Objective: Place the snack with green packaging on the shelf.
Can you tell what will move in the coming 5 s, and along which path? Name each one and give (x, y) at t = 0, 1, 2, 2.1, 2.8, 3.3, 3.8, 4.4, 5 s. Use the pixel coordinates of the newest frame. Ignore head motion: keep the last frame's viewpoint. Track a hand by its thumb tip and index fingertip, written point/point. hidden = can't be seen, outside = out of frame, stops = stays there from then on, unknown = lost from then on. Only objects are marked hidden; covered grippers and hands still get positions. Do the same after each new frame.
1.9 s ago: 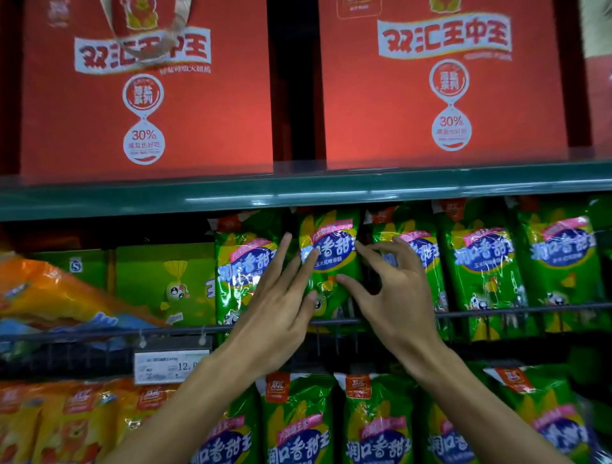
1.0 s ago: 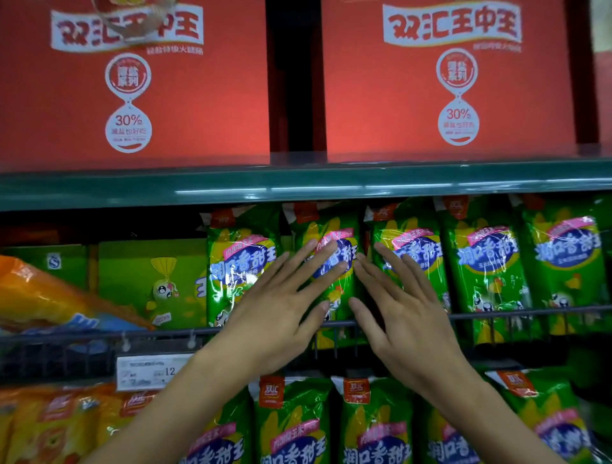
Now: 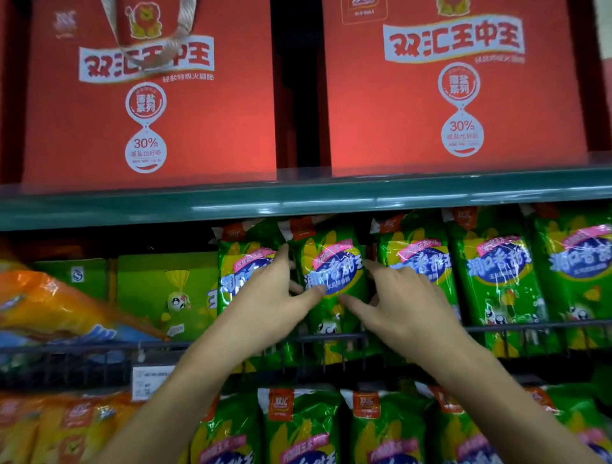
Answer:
green corn sausage pack: (332, 287) (360, 228) (345, 243) (345, 248) (351, 264) (342, 287) (339, 280) (335, 266) (333, 287)
left hand: (327, 283)/(289, 235) (342, 285)/(330, 239) (327, 275)/(322, 259) (328, 280)/(308, 256) (342, 298)/(318, 295) (328, 304)/(292, 253) (329, 289)/(301, 242) (317, 265)/(298, 227) (324, 294)/(328, 250)
right hand: (335, 289)/(360, 258) (354, 248)/(356, 224) (365, 296)/(365, 273) (363, 298)/(368, 282) (370, 279)/(384, 268) (369, 306)/(381, 246) (354, 291)/(364, 242) (353, 297)/(361, 244) (353, 315)/(351, 266)

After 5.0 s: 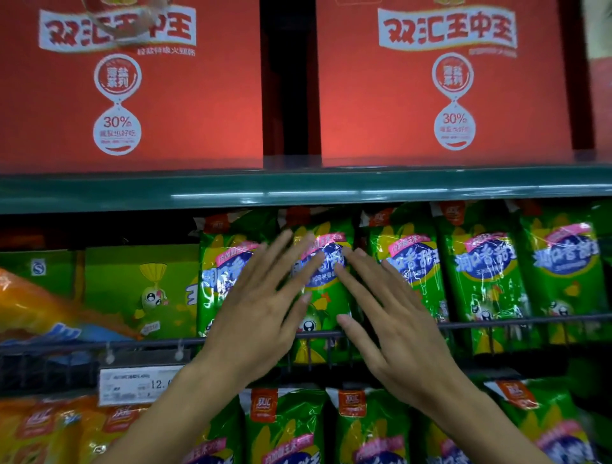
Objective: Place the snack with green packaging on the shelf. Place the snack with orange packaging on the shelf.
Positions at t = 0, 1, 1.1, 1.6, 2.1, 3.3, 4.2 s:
orange lion sausage pack: (43, 311) (43, 311) (43, 311) (37, 306) (61, 289) (53, 289) (53, 289)
left hand: (311, 291)/(315, 244) outside outside outside outside/(9, 252) outside outside
right hand: (341, 313)/(340, 261) (69, 379)/(83, 308) (11, 371)/(49, 291) (17, 337)/(67, 295) (41, 302)/(89, 313) outside outside/(17, 265)

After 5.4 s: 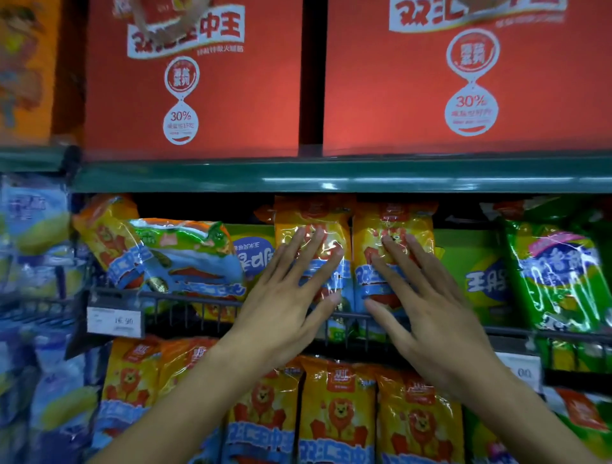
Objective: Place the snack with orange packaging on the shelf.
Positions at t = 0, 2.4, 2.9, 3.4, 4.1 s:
orange lion sausage pack: (189, 260) (198, 196) (210, 232) (220, 249) (232, 256)
left hand: (340, 290)/(341, 240) (127, 232)/(140, 178) (208, 268)/(215, 240) (208, 261)/(225, 247) (228, 246)/(230, 255)
right hand: (370, 300)/(373, 248) (216, 199)/(237, 182) (226, 231)/(234, 196) (286, 268)/(289, 242) (277, 276)/(287, 249)

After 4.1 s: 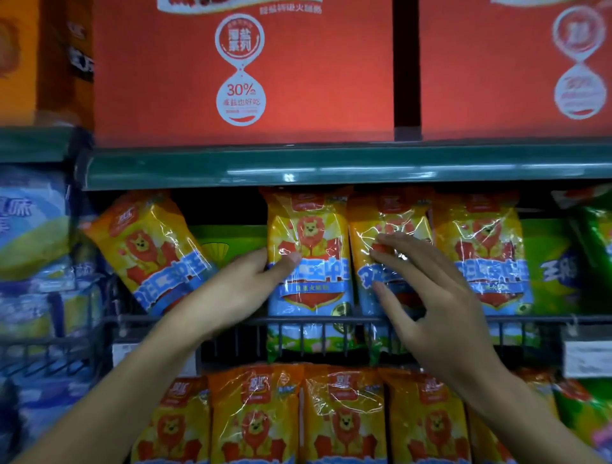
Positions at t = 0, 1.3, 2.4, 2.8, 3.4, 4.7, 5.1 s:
orange lion sausage pack: (153, 256) (153, 256) (180, 259) (191, 252) (185, 260) (175, 262) (175, 262)
left hand: (302, 251)/(301, 262) (161, 320)/(171, 283) (171, 274)/(159, 237) (170, 231)/(173, 215) (164, 251)/(158, 232) (179, 298)/(198, 249) (292, 282)/(281, 259)
right hand: (377, 283)/(375, 250) (288, 316)/(282, 271) (188, 285)/(205, 238) (208, 243)/(215, 239) (198, 257)/(215, 268) (230, 297)/(250, 243) (318, 284)/(344, 258)

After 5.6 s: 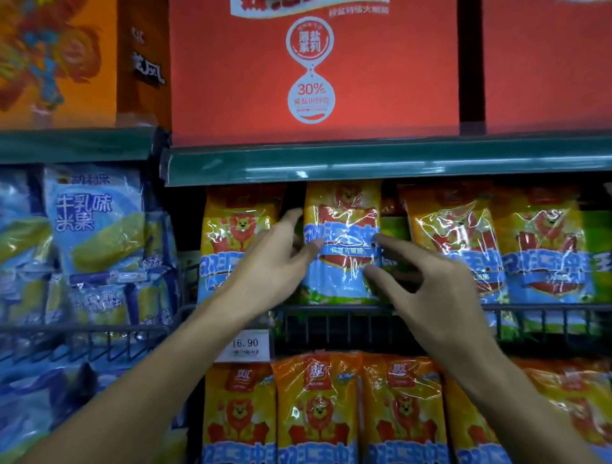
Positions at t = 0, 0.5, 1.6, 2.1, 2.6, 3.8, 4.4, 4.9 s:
orange lion sausage pack: (459, 256) (459, 256) (463, 253) (437, 257) (437, 257) (425, 257) stops
orange lion sausage pack: (341, 239) (341, 254) (324, 256) stops
left hand: (324, 239)/(303, 203) (323, 262)/(311, 249) (454, 268)/(443, 258) (420, 258)/(397, 247) (422, 263)/(404, 249) (548, 255)/(533, 216) (542, 247)/(537, 191) (542, 275)/(539, 243)
right hand: (366, 273)/(376, 233) (375, 285)/(373, 258) (502, 260)/(510, 254) (489, 271)/(491, 242) (486, 282)/(480, 242) (588, 263)/(592, 232) (589, 252)/(571, 234) (594, 269)/(566, 240)

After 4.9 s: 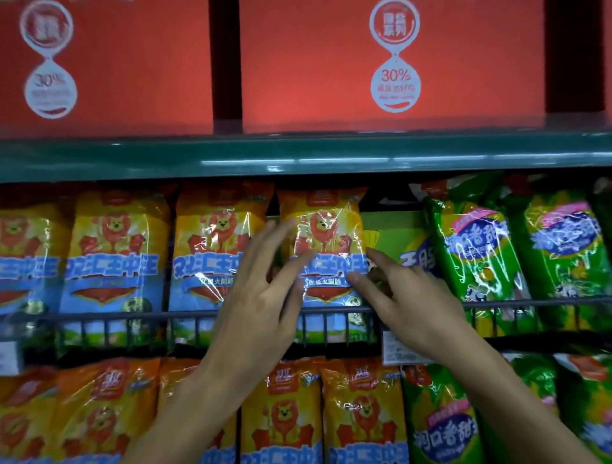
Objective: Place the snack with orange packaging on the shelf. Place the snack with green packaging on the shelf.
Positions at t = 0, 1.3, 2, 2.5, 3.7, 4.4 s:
green corn sausage pack: (476, 256) (474, 253) (460, 252) (462, 252) (478, 248) (478, 248)
left hand: (304, 279)/(310, 246) (468, 253)/(420, 224) (451, 254)/(406, 222) (440, 252)/(418, 198) (558, 255)/(514, 206) (566, 261)/(520, 212)
right hand: (350, 272)/(360, 242) (517, 266)/(516, 239) (512, 276)/(506, 253) (508, 278)/(494, 255) (604, 266)/(592, 233) outside/(602, 235)

